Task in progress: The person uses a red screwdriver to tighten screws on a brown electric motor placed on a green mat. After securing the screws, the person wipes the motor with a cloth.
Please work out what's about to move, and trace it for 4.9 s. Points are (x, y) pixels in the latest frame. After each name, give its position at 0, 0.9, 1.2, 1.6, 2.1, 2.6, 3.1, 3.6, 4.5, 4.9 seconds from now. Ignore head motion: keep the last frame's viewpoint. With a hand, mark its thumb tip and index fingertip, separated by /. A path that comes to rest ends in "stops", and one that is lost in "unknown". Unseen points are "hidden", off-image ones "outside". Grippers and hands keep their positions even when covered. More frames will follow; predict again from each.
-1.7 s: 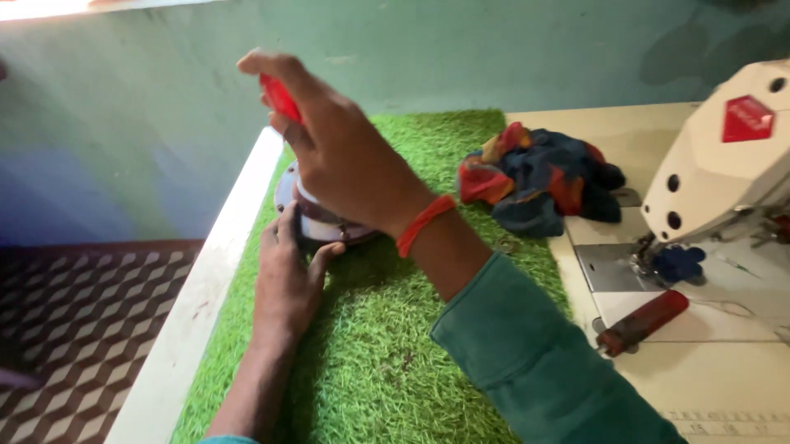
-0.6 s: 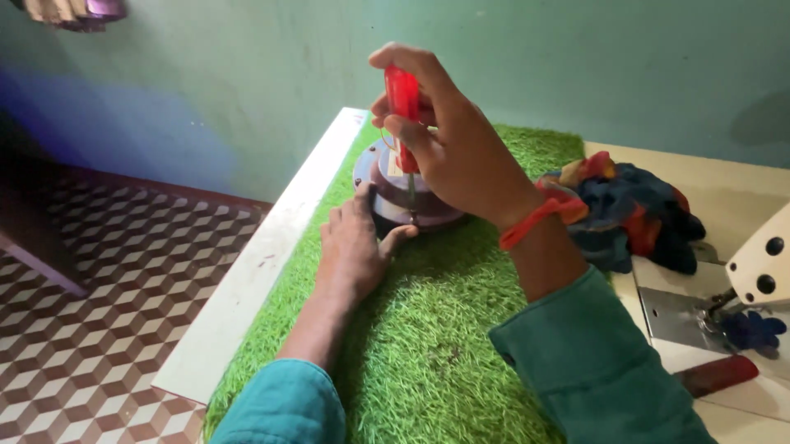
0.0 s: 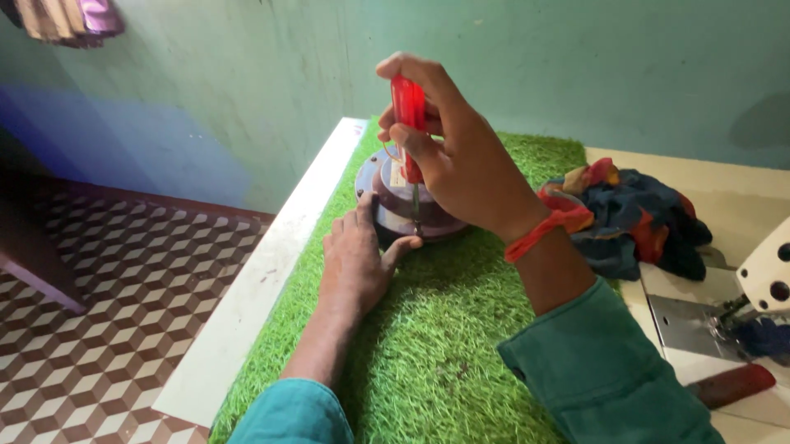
red-handled screwdriver: (412, 150) (420, 151) (423, 149) (430, 147) (431, 155) (433, 154) (432, 157) (447, 148) (475, 141) (474, 141)
left hand: (420, 243)/(364, 191) (426, 245)/(370, 187) (428, 244)/(368, 190) (430, 240)/(368, 188) (430, 243)/(368, 189) (430, 241)/(366, 189) (429, 241)/(367, 188) (410, 234)/(364, 185) (402, 218)/(362, 186) (397, 206)/(363, 182)
right hand: (396, 135)/(382, 74) (402, 133)/(394, 72) (406, 128)/(403, 71) (421, 125)/(424, 72) (427, 130)/(429, 81) (434, 128)/(437, 82) (431, 125)/(437, 80) (450, 122)/(473, 66) (474, 115)/(503, 54) (477, 115)/(506, 62)

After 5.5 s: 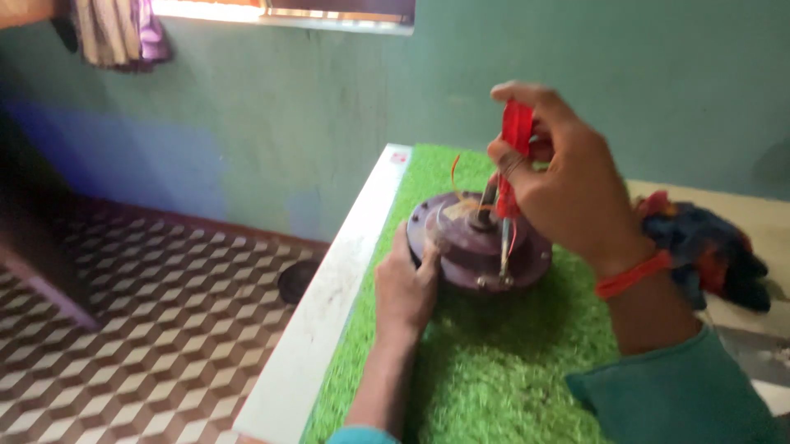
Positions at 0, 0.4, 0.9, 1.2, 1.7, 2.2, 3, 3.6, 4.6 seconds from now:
red-handled screwdriver: (510, 187) (518, 186) (497, 178) (495, 173) (506, 180) (501, 180) (500, 175) (495, 177) (488, 188)
left hand: (435, 235)/(405, 216) (415, 240)/(410, 217) (464, 279)/(415, 214) (468, 285)/(431, 218) (468, 290)/(419, 223) (470, 293)/(418, 213) stops
right hand: (491, 144)/(497, 88) (499, 142)/(504, 87) (483, 138)/(492, 88) (477, 140)/(487, 86) (479, 143)/(503, 94) (477, 148)/(497, 94) (486, 134)/(502, 84) (482, 147)/(491, 93) (478, 138)/(479, 99)

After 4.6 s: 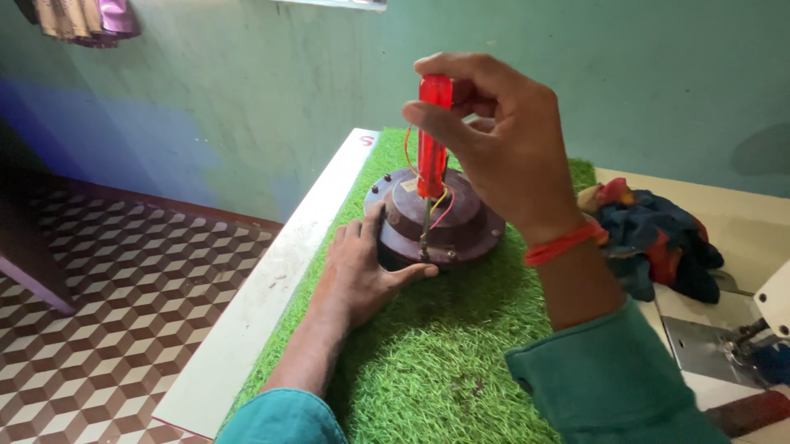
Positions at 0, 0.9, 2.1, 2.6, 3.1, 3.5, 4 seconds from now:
red-handled screwdriver: (431, 163) (427, 163) (425, 170) (439, 195) (453, 201) (460, 189) (443, 196)
right hand: (419, 109)/(421, 68) (428, 102)/(428, 78) (404, 122)/(404, 100) (440, 93)/(408, 144) (501, 78)/(466, 146) (436, 104)/(441, 177) (466, 78)/(467, 150)

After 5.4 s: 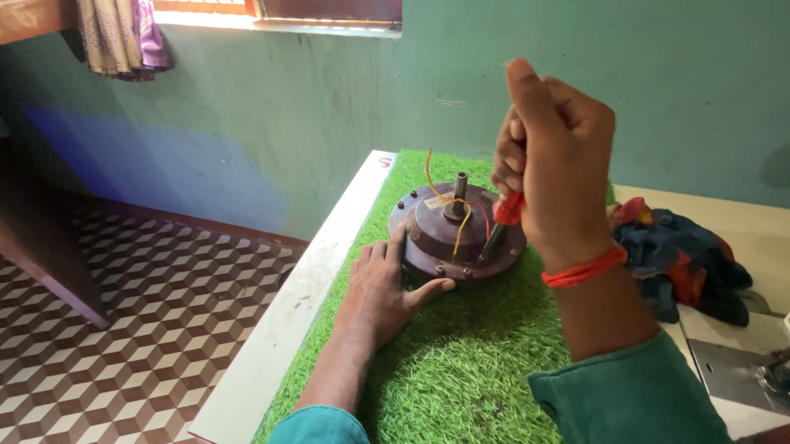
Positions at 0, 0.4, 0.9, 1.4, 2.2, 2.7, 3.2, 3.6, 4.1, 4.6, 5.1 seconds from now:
red-handled screwdriver: (513, 200) (517, 192) (504, 196) (493, 203) (489, 204) (489, 203) (486, 205) (483, 207) (480, 212) (447, 195) (440, 194)
left hand: (452, 286)/(398, 221) (437, 275)/(394, 220) (446, 282)/(397, 214) stops
right hand: (522, 68)/(530, 139) (540, 64)/(544, 132) (539, 64)/(533, 137) (516, 76)/(518, 147) (510, 84)/(512, 149) (507, 83)/(510, 147) (501, 91)/(502, 152) (502, 88)/(497, 153) (483, 102)/(493, 165) (432, 133)/(407, 127) (430, 152)/(412, 125)

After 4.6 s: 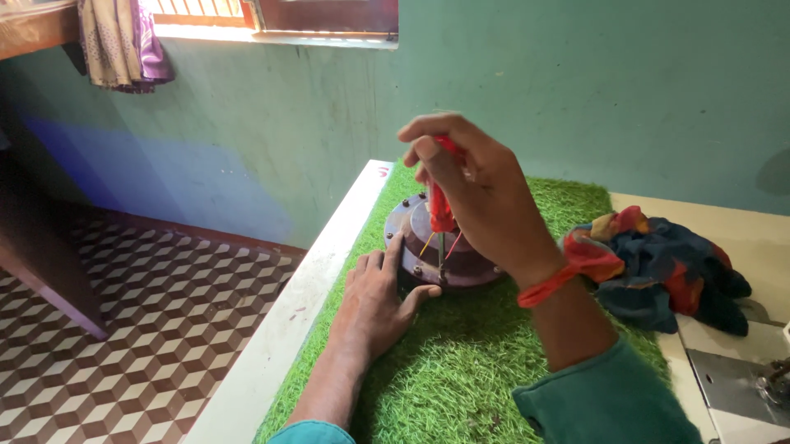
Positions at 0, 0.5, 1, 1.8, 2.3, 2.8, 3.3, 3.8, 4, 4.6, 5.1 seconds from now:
red-handled screwdriver: (442, 207) (435, 207) (459, 223) (465, 236) (450, 220) (452, 236) (476, 218) (522, 191) (494, 200) (477, 213) (466, 207)
left hand: (439, 289)/(395, 224) (438, 292)/(395, 227) (439, 293)/(393, 227) (440, 300)/(395, 235) (451, 303)/(400, 234) (456, 305)/(398, 236) (446, 293)/(399, 236) (437, 281)/(389, 229) (444, 293)/(390, 229) stops
right hand: (426, 147)/(402, 141) (424, 166)/(407, 139) (448, 159)/(420, 177) (477, 128)/(486, 194) (456, 124)/(443, 185) (483, 133)/(474, 190) (496, 111)/(500, 172) (595, 73)/(576, 125) (532, 104)/(526, 136) (500, 118)/(493, 154) (483, 131)/(475, 127)

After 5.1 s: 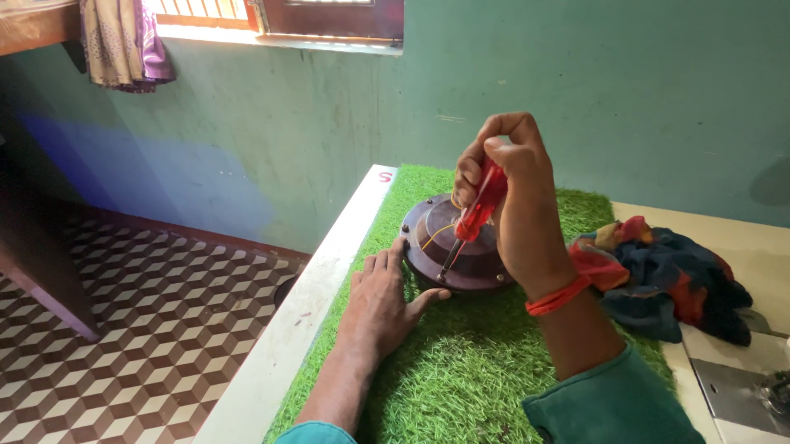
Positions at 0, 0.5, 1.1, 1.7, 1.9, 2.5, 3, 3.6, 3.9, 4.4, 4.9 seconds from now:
red-handled screwdriver: (475, 216) (458, 210) (444, 213) (445, 210) (444, 208) (440, 207) (477, 181) (479, 195) stops
left hand: (447, 297)/(394, 237) (447, 297)/(393, 236) (448, 298)/(394, 233) (450, 301)/(392, 236) (450, 300)/(392, 236) (450, 299)/(391, 236) (418, 273)/(386, 224) (431, 281)/(392, 228) stops
right hand: (494, 141)/(486, 137) (463, 145)/(436, 146) (445, 162)/(422, 141) (439, 181)/(432, 145) (432, 175)/(428, 139) (430, 163)/(426, 128) (487, 131)/(483, 92) (478, 143)/(470, 114) stops

